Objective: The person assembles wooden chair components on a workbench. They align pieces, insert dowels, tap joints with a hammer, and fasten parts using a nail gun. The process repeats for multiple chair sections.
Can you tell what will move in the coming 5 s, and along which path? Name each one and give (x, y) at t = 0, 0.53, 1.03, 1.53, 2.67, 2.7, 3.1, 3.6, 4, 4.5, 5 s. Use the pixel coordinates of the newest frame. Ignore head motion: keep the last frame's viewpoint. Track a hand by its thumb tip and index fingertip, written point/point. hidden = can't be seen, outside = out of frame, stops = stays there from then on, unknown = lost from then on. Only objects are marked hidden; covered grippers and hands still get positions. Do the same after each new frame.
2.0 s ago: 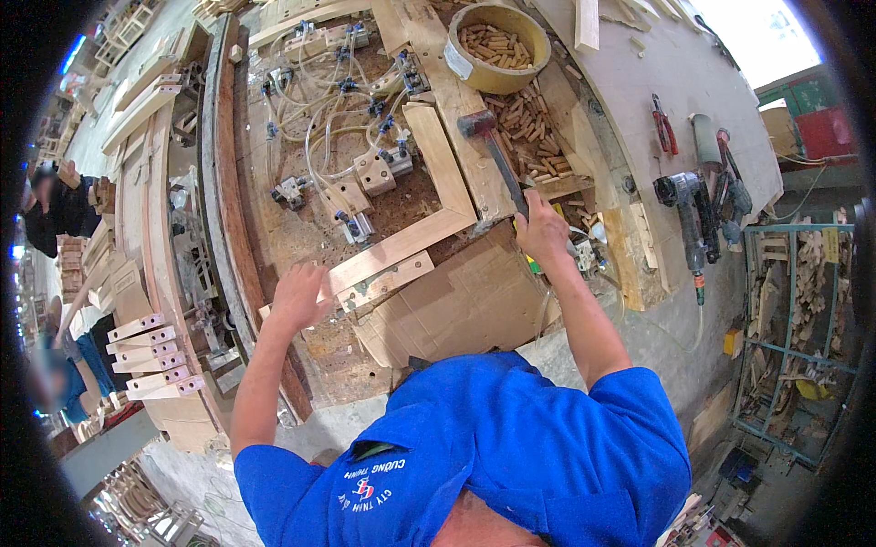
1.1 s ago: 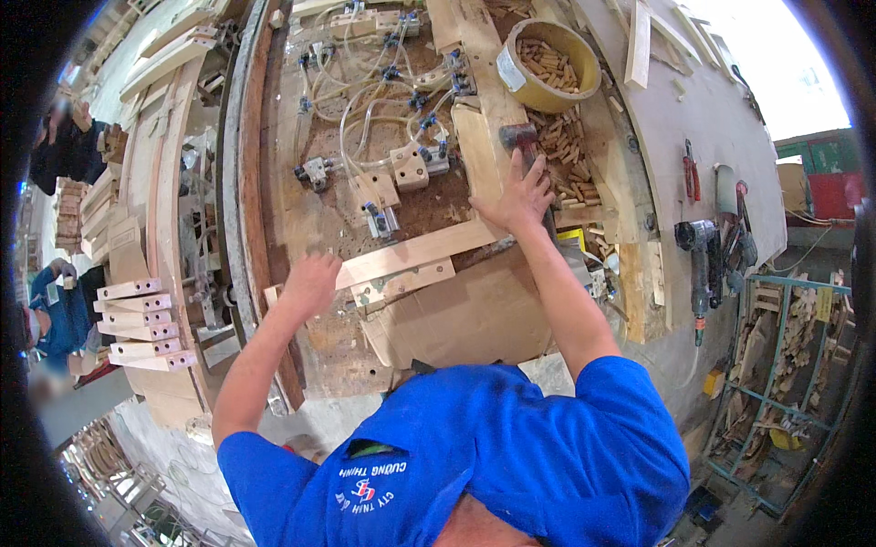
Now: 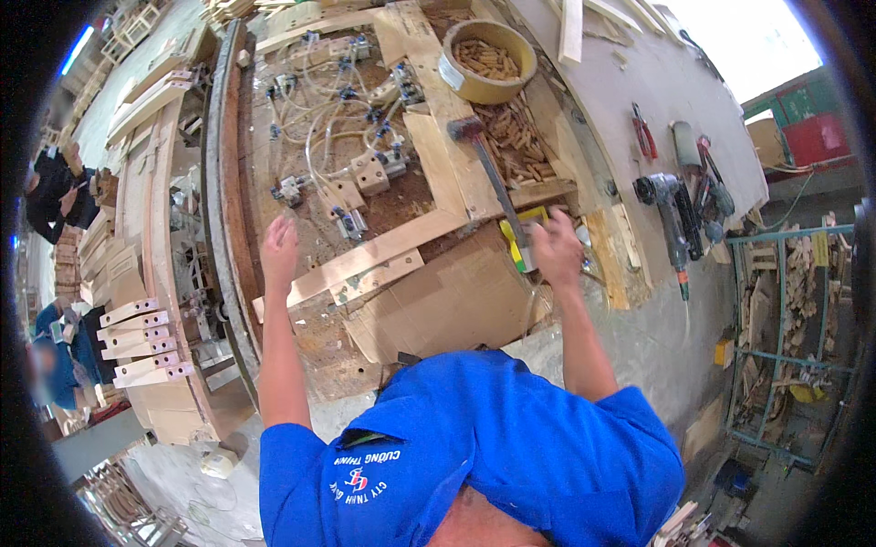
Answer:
gray pneumatic nail gun: (671, 213) (671, 213) (671, 213) (671, 213) (674, 215) (674, 213) (690, 203) (563, 227) (497, 217) (492, 214) (498, 221)
left hand: (292, 224)/(285, 212) (332, 279)/(326, 271) (341, 283)/(334, 273) (354, 274)/(348, 267) (369, 286)/(356, 270) (368, 286)/(354, 269) (374, 283)/(354, 264) (460, 272)/(453, 260) (489, 248)/(485, 247) (487, 245)/(486, 244) (491, 249)/(492, 250)
right hand: (532, 225)/(551, 210) (588, 257)/(590, 260) (595, 264)/(587, 269) (588, 258)/(588, 260) (665, 212)/(681, 194) (664, 211)/(680, 194) (681, 190)/(692, 190) (575, 200)/(562, 203) (487, 203)/(484, 213) (479, 202)/(482, 214) (489, 209)/(489, 222)

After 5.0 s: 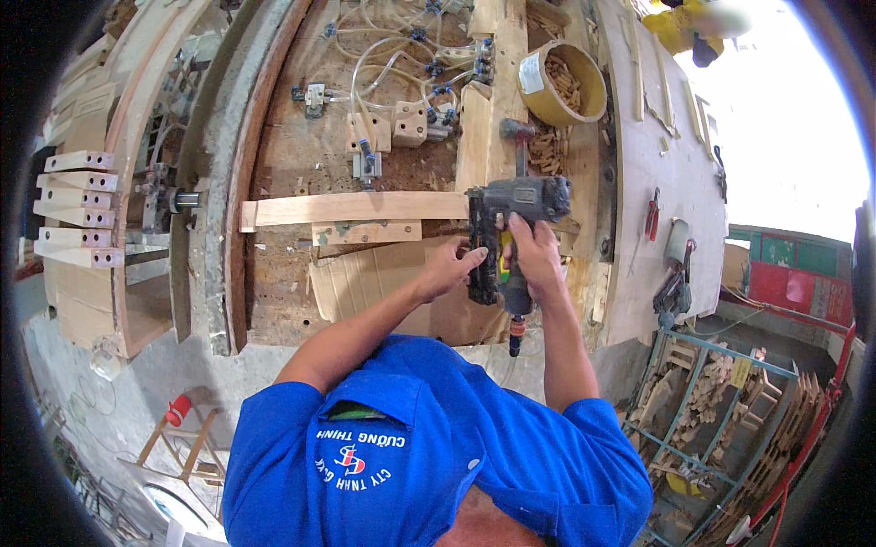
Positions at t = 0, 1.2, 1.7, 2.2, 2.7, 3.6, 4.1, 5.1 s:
rubber mallet: (520, 155) (520, 155) (520, 155) (520, 155) (517, 160) (490, 217) (489, 213) (526, 157)
gray pneumatic nail gun: (513, 230) (640, 288) stops
left hand: (487, 249)/(480, 248) (443, 227)/(455, 196) (438, 226)/(456, 196) (446, 221)/(461, 194) (423, 231)/(435, 201) (417, 228)/(426, 203) (415, 228)/(425, 203) (368, 188)/(363, 172)
right hand: (512, 216)/(503, 226) (630, 286)/(653, 277) (625, 283)/(649, 278) (624, 271)/(649, 265) (510, 181)/(521, 172) (485, 236)/(490, 234) (484, 233)/(490, 228) (524, 175)/(531, 164)

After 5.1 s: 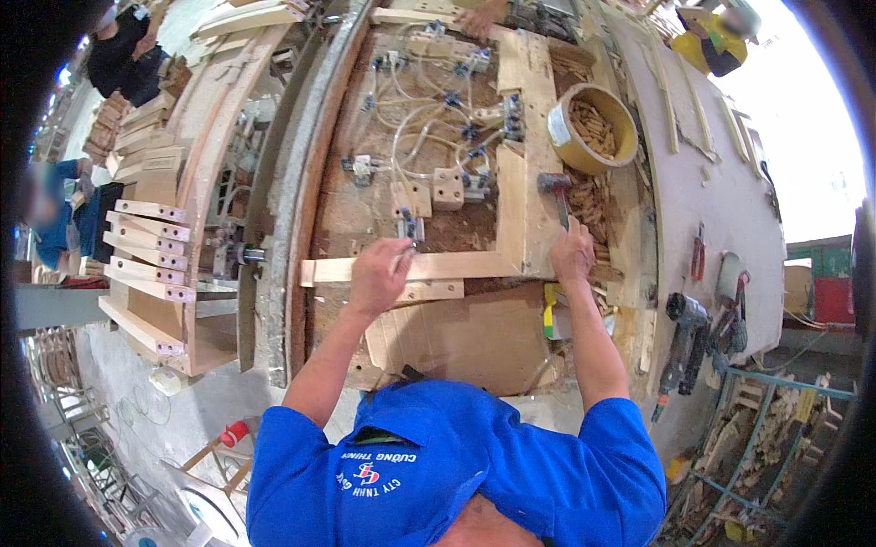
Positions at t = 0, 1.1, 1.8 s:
rubber mallet: (563, 209) (549, 231) (549, 231)
left hand: (410, 251)/(405, 237) (366, 249)/(353, 251) (393, 241)/(372, 246)
right hand: (562, 227)/(569, 215) (589, 364)/(600, 353) (580, 361)/(605, 351)

